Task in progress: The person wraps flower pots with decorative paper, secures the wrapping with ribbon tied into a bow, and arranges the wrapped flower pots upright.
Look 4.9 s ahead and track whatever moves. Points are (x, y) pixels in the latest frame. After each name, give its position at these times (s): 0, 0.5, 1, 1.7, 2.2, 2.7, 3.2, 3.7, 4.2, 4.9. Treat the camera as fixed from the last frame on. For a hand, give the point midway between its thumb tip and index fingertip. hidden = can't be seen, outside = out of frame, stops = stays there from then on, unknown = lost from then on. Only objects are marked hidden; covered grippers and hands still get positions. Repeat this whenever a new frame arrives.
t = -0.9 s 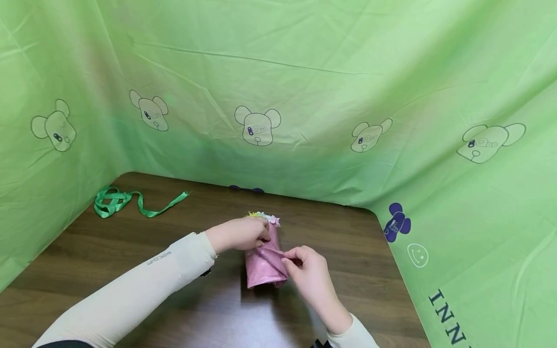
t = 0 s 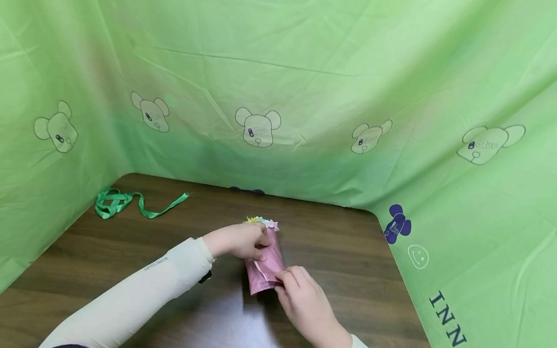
flower pot wrapped in pink paper: (265, 257) (265, 259) (265, 258) (265, 258) (266, 261) (266, 270) stops
left hand: (267, 256) (272, 259) (271, 260) (266, 258) (265, 264) (263, 275) (265, 276) (235, 238) (168, 213) (176, 203)
right hand: (281, 283) (281, 303) (275, 304) (274, 262) (274, 268) (271, 279) stops

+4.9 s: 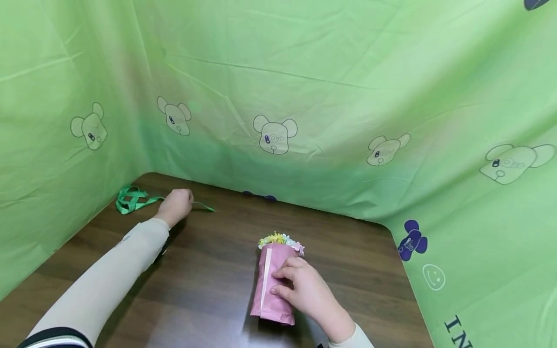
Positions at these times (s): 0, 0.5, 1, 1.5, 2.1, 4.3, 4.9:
green satin ribbon: (146, 200) (167, 203) (188, 211) (218, 218) (223, 219) hidden (228, 224)
left hand: (191, 204) (238, 189) (278, 188) (310, 200) (314, 225) unknown

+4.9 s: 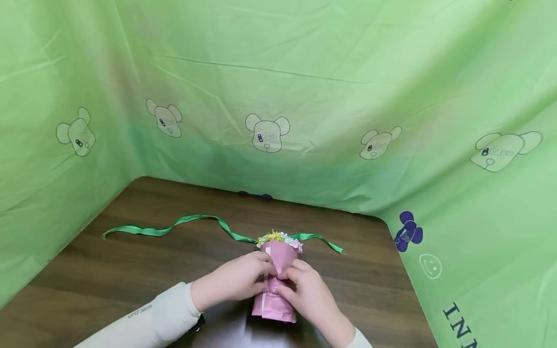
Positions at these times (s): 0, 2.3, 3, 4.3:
green satin ribbon: (224, 224) (248, 233) (210, 237) (210, 237)
right hand: (280, 288) (387, 283) (292, 275) (293, 285)

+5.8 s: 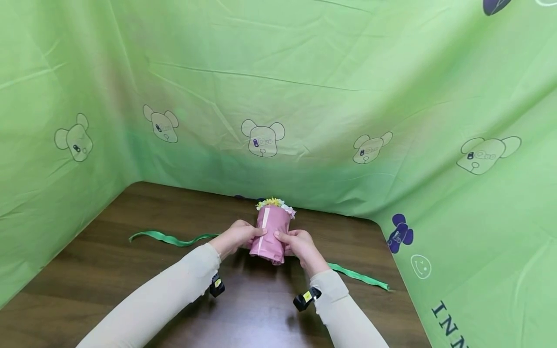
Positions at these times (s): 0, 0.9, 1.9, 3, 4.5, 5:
flower pot wrapped in pink paper: (271, 232) (272, 240) (267, 264) stops
green satin ribbon: (205, 237) (205, 237) (205, 237) hidden (258, 253) (268, 252)
left hand: (269, 237) (268, 245) (262, 270) unknown
right hand: (283, 237) (282, 249) (282, 264) (266, 268) stops

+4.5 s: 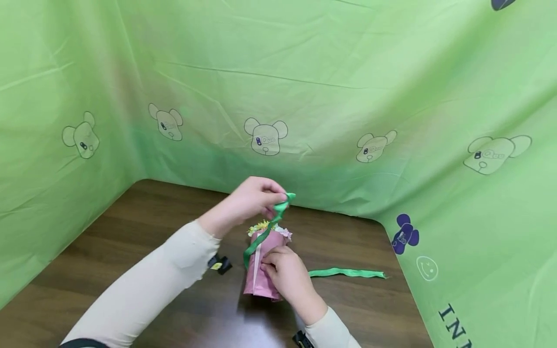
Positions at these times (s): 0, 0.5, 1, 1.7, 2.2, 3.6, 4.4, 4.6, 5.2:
green satin ribbon: (253, 248) (264, 248) (273, 247) (275, 248) (288, 263) (280, 251) (270, 247) stops
left hand: (291, 201) (326, 227) (271, 258) (278, 271) (279, 274) (280, 275) (278, 274) (275, 270) (265, 254)
right hand: (267, 267) (267, 268) (268, 267) (290, 260) (367, 273) (282, 201) (268, 214) (286, 235) (274, 254)

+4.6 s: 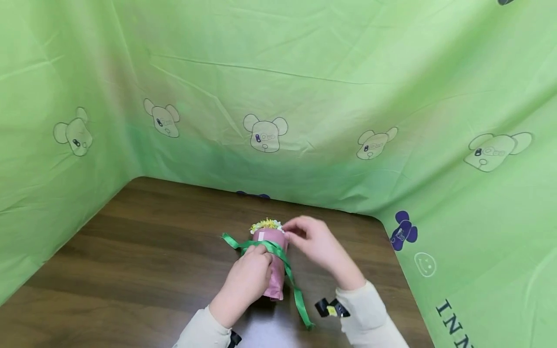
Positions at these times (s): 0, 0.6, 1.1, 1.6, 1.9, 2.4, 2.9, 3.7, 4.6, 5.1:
green satin ribbon: (272, 247) (271, 249) (267, 249) (268, 252) (270, 251) (272, 253) (274, 259) (277, 261) (264, 257) (266, 258)
left hand: (275, 269) (265, 253) (257, 252) (258, 252) (262, 247) (264, 250) (266, 249) (260, 252) (256, 254) (268, 258)
right hand: (287, 234) (275, 253) (272, 252) (274, 253) (279, 259) (284, 265) (287, 275) (314, 264) (273, 262) (273, 261)

